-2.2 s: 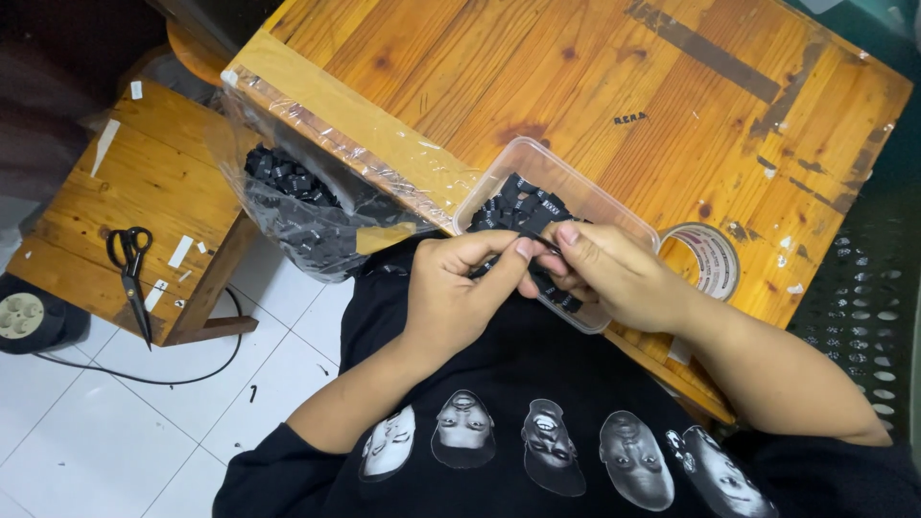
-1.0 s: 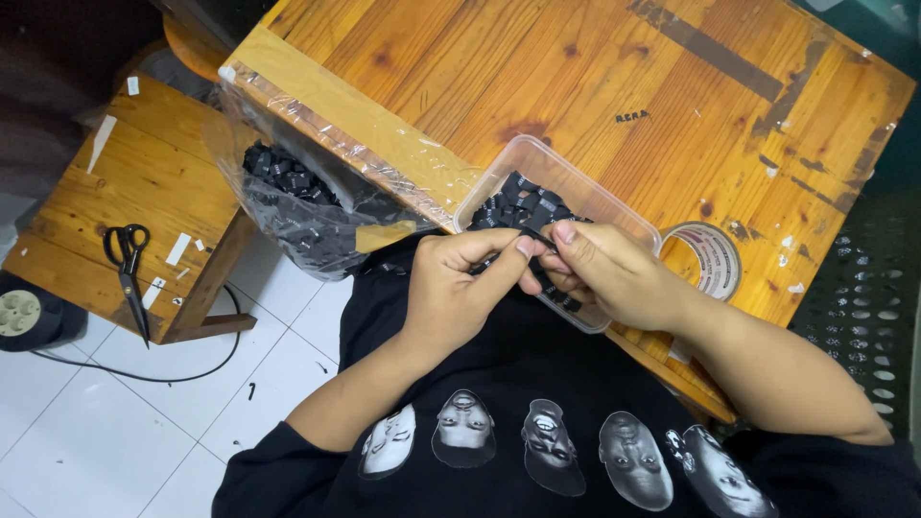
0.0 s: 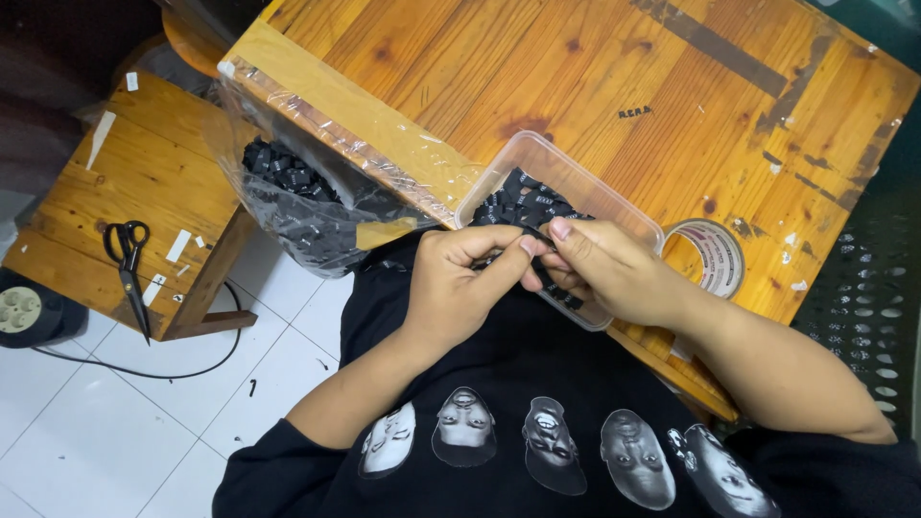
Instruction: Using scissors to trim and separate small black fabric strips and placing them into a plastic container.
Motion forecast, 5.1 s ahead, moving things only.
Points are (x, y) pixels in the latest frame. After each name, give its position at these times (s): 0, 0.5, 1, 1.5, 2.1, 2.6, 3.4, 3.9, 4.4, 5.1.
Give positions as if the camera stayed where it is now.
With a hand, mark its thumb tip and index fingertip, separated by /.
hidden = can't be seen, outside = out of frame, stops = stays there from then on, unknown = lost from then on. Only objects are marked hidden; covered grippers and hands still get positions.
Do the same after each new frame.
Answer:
small black thread snips: (547, 240) (546, 242) (600, 219) (629, 197) (563, 237) (552, 239) (548, 239) (549, 239) (547, 239) (557, 234)
black fabric label strip: (534, 223) (533, 225) (541, 238) (555, 232) (520, 204) (539, 216) (536, 217) stops
left hand: (533, 235)/(544, 260) (531, 237)/(544, 258) (527, 235)/(558, 259) (544, 246)/(562, 250) (506, 219)/(526, 215) (537, 232)/(554, 236) (536, 231)/(551, 238) (536, 234)/(551, 247) (533, 236)/(543, 257) (524, 232)/(542, 235)
right hand: (550, 215)/(567, 282) (549, 216)/(561, 283) (539, 250)/(547, 220) (576, 213)/(574, 213) (571, 212)/(555, 271) (563, 214)/(563, 278) (558, 213)/(566, 283) (554, 217)/(566, 287) (552, 216)/(563, 288) (569, 206)/(545, 266)

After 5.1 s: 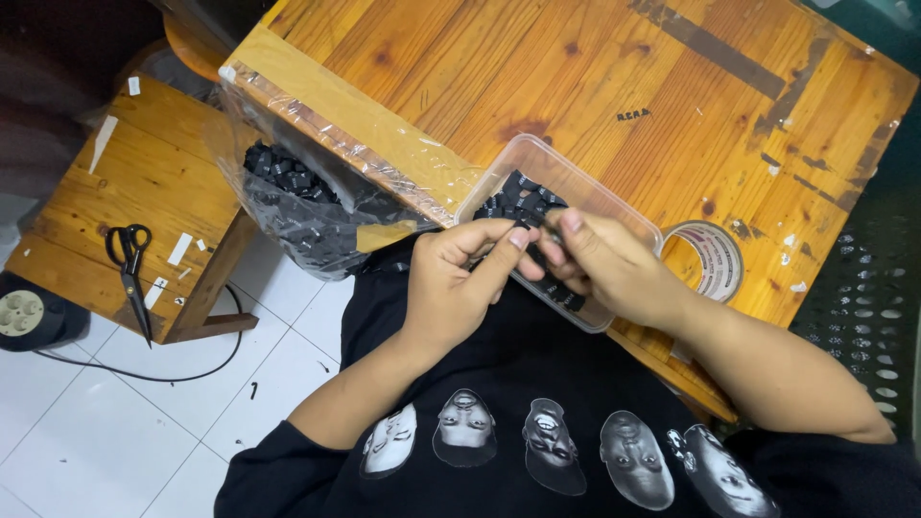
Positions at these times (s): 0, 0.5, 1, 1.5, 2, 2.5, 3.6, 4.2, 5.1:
small black thread snips: (555, 236) (603, 235) (634, 196) (560, 247) (552, 242) stops
black fabric label strip: (528, 220) (539, 245) (560, 233) (522, 208) (535, 223) stops
left hand: (522, 233)/(540, 237) (536, 246)/(561, 254) (545, 252)/(559, 255) (515, 230)/(530, 232) (542, 239)/(555, 250) (542, 240)/(556, 246) (537, 235)/(552, 244) (535, 241)/(548, 252) (532, 240)/(546, 250)
right hand: (568, 208)/(544, 267) (538, 257)/(538, 246) (584, 197)/(580, 197) (570, 219)/(536, 272) (561, 217)/(554, 281) (561, 217)/(563, 280) (561, 218)/(565, 285) (558, 220)/(565, 287) (553, 219)/(553, 294)

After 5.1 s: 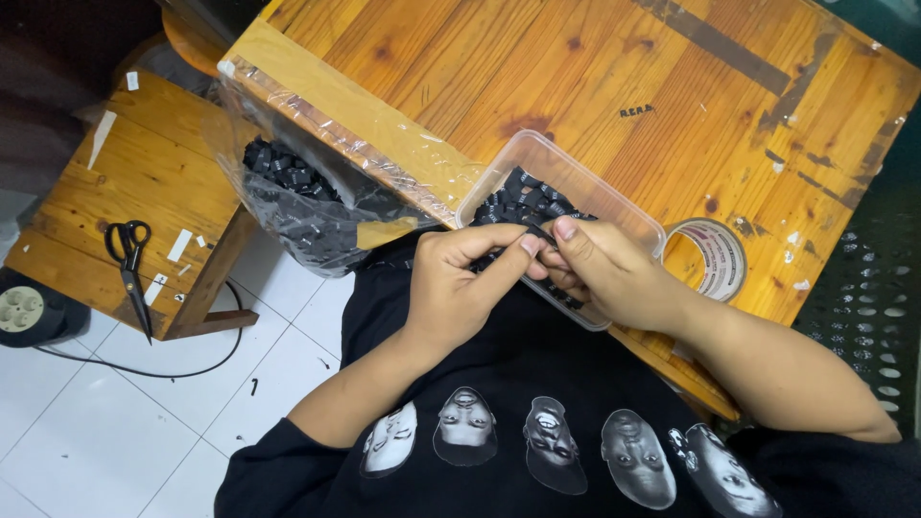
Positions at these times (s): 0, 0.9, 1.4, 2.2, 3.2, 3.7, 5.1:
small black thread snips: (548, 239) (639, 205) (613, 205) (554, 238) (548, 238) (547, 239) (611, 227)
black fabric label strip: (537, 222) (555, 230) (541, 207) (537, 215) (537, 218) (536, 220) (538, 243)
right hand: (555, 216)/(555, 291) (565, 216)/(566, 204) (629, 185)/(561, 203) (564, 215)/(557, 280) (557, 215)/(563, 279) (553, 216)/(559, 279) (542, 246)/(552, 233)

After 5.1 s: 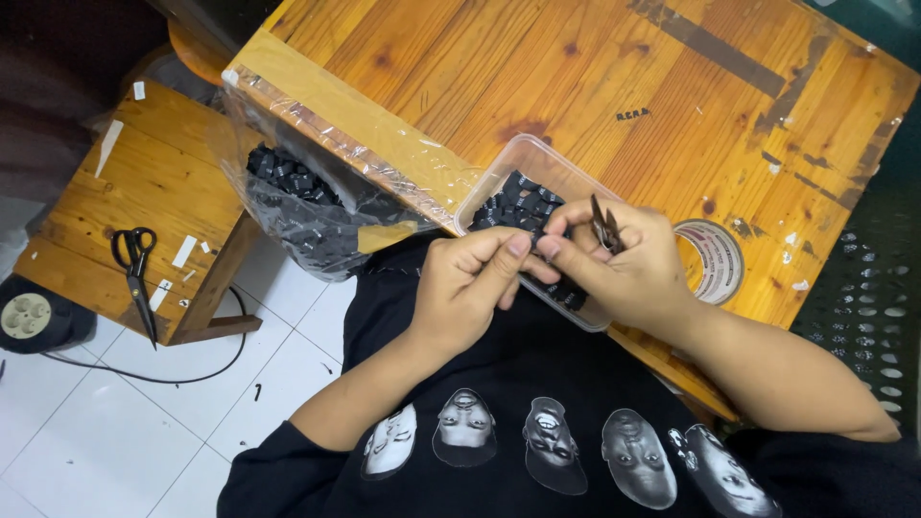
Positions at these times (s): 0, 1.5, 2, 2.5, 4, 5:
small black thread snips: (606, 227) (553, 245) (573, 237) (621, 201) (542, 237) (539, 234)
black fabric label strip: (534, 243) (539, 220) (539, 222) (551, 229) (523, 204) (527, 204)
left hand: (520, 235)/(551, 254) (537, 233)/(549, 250) (520, 232)/(540, 238) (537, 248)/(552, 238) (521, 222)/(527, 219) (523, 228)/(530, 218)
right hand: (539, 246)/(548, 234) (563, 220)/(555, 286) (588, 211)/(559, 258) (569, 211)/(569, 205) (553, 217)/(553, 279) (551, 215)/(559, 286)

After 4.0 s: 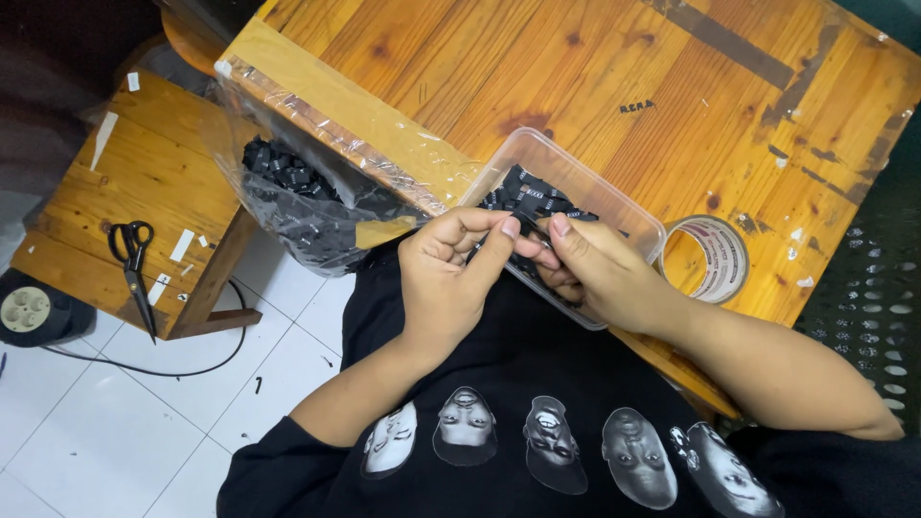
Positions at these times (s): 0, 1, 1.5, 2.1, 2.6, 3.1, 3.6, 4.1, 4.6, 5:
small black thread snips: (543, 235) (539, 232) (539, 231) (538, 231) (538, 231) (554, 231) (606, 212) (630, 186) (555, 239) (548, 237)
black fabric label strip: (524, 201) (527, 201) (528, 204) (528, 209) (530, 210) (528, 218) (541, 235) (551, 222) (526, 205) (536, 212)
left hand: (521, 220)/(527, 216) (523, 226)/(531, 215) (525, 226)/(529, 214) (531, 226)/(530, 215) (532, 227)/(535, 217) (518, 221)/(526, 216) (533, 236)/(556, 247) (538, 245)/(546, 245) (519, 229)/(528, 227) (533, 230)/(543, 233)
right hand: (554, 214)/(554, 277) (552, 212)/(560, 285) (552, 214)/(557, 283) (548, 214)/(554, 283) (550, 215)/(547, 288) (564, 205)/(546, 265) (549, 235)/(552, 221) (584, 199)/(571, 193) (565, 215)/(537, 270) (557, 214)/(559, 281)

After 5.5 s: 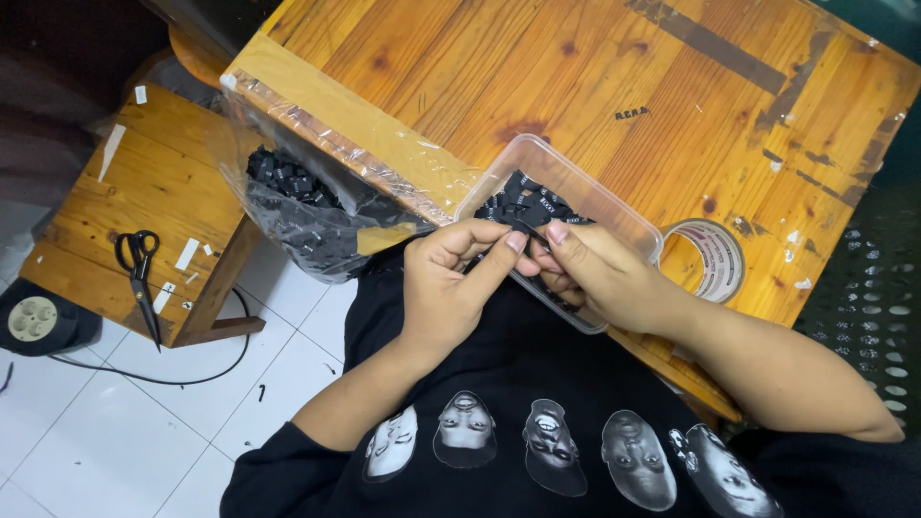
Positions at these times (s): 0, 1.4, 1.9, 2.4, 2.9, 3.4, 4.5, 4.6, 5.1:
small black thread snips: (540, 239) (537, 240) (537, 239) (582, 224) (625, 193) (600, 223) (537, 240) stops
black fabric label strip: (530, 217) (532, 222) (531, 225) (527, 242) (560, 235) (529, 222) stops
left hand: (527, 238)/(537, 240) (533, 240)/(541, 245) (529, 237)/(540, 244) (520, 237)/(540, 257) (549, 262)/(568, 272) (518, 240)/(540, 243) stops
right hand: (547, 217)/(561, 291) (543, 221)/(557, 292) (545, 216)/(554, 288) (528, 251)/(534, 226) (579, 211)/(572, 211) (630, 187)/(559, 236) (550, 217)/(555, 279) stops

